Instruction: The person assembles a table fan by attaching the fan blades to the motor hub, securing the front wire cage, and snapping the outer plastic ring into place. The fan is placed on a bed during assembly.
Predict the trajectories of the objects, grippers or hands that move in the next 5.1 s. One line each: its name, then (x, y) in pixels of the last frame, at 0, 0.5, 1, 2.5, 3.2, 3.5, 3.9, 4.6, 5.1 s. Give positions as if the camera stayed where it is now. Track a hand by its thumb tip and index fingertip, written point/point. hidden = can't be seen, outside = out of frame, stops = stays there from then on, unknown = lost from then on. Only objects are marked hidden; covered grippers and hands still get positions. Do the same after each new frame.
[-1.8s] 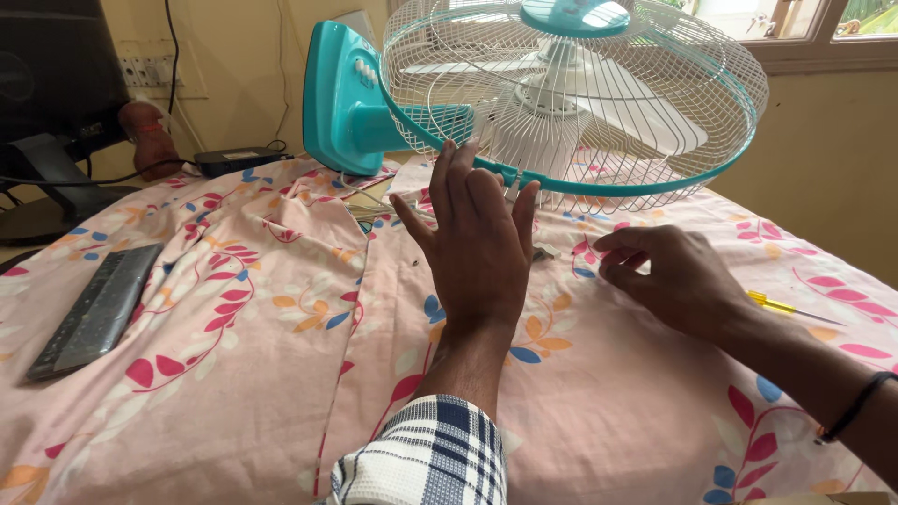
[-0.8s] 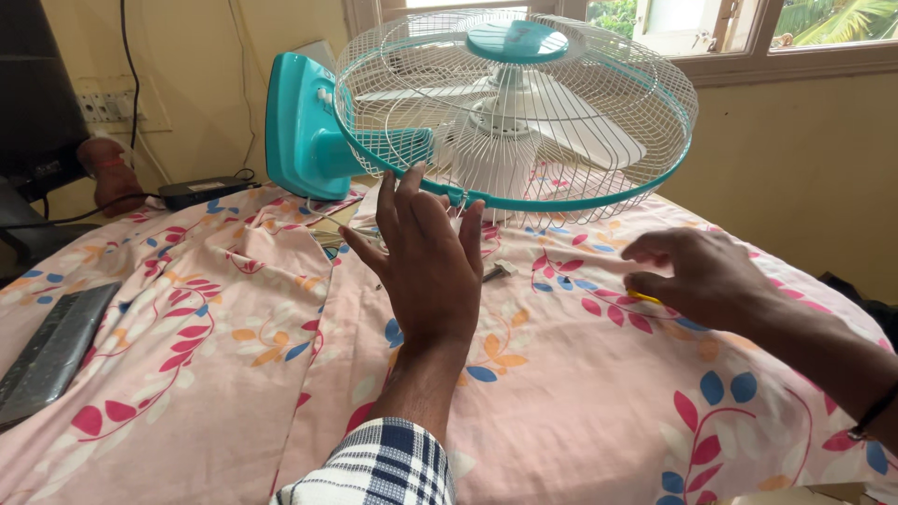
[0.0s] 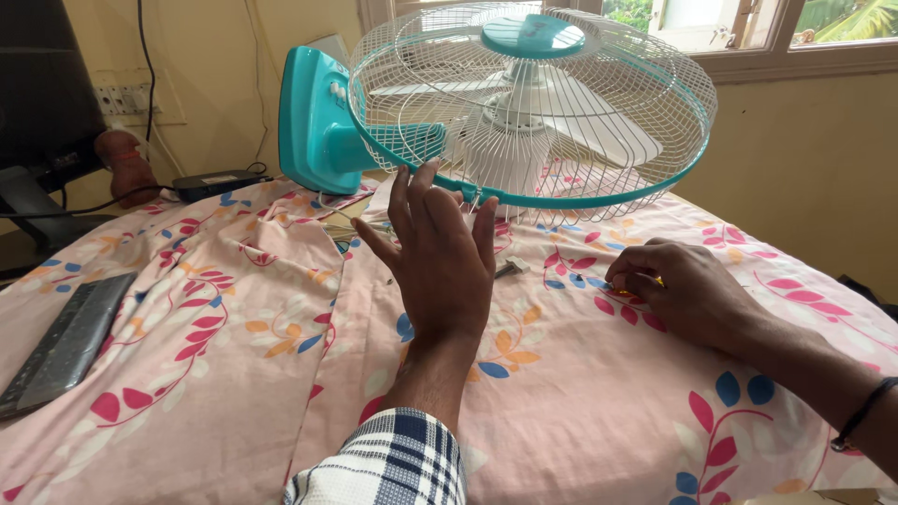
yellow screwdriver: (657, 282) (658, 282) (660, 282) (592, 278) stops
small dark screw: hidden hidden hidden hidden hidden hidden (453, 317) (503, 246) (546, 186)
left hand: (489, 198)/(451, 203) (489, 198)/(451, 203) (489, 199)/(451, 201) (483, 197)/(443, 197) (483, 170)/(450, 171) (480, 170)/(446, 168) (475, 163)/(437, 156) (473, 170)/(435, 164) (485, 169)/(447, 160)
right hand: (615, 281)/(615, 278) (611, 264)/(608, 253) (515, 287)/(495, 244) (596, 285)/(587, 268) (685, 236)/(675, 238) (674, 240)/(665, 243) (636, 260)/(632, 254) (454, 314)/(449, 307) (577, 187)/(583, 185)

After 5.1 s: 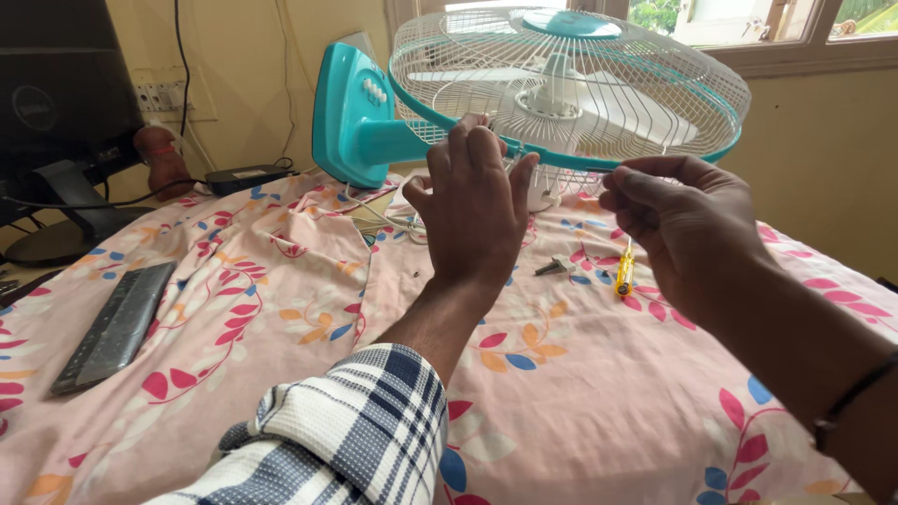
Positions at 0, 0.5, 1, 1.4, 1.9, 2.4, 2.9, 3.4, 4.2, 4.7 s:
small dark screw: (596, 173) (544, 173) (540, 173) (538, 174) (540, 175) hidden hidden hidden hidden hidden
left hand: (533, 157)/(495, 148) (531, 160)/(492, 153) (534, 167)/(496, 158) (532, 166)/(493, 157) (533, 166)/(494, 157) (551, 176)/(513, 167) (553, 179)/(514, 172) (553, 180)/(517, 173) (556, 175)/(519, 161) (547, 174)/(528, 173)
right hand: (625, 175)/(630, 173) (566, 175)/(575, 170) (558, 174)/(568, 171) (556, 168)/(570, 170) (552, 170)/(563, 168) (572, 175)/(585, 174) (576, 189)/(576, 185) (568, 187)/(567, 186) (589, 184)/(566, 178) (591, 173)/(564, 177)

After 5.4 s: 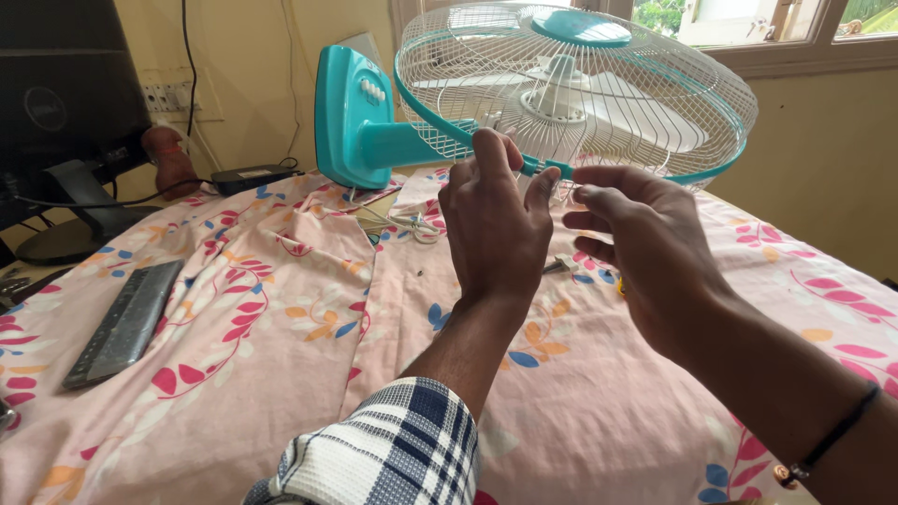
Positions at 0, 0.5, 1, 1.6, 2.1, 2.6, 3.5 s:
left hand: (553, 171)/(512, 155) (558, 176)/(523, 158) (559, 171)/(529, 154) (535, 172)/(537, 151) (540, 166)/(534, 147) (538, 167)/(530, 154) (534, 160)/(533, 153)
right hand: (584, 190)/(568, 180) (582, 184)/(580, 146) (561, 179)/(569, 161) (569, 176)/(578, 159) (569, 174)/(579, 154) (563, 172)/(578, 130) (572, 179)/(545, 167)

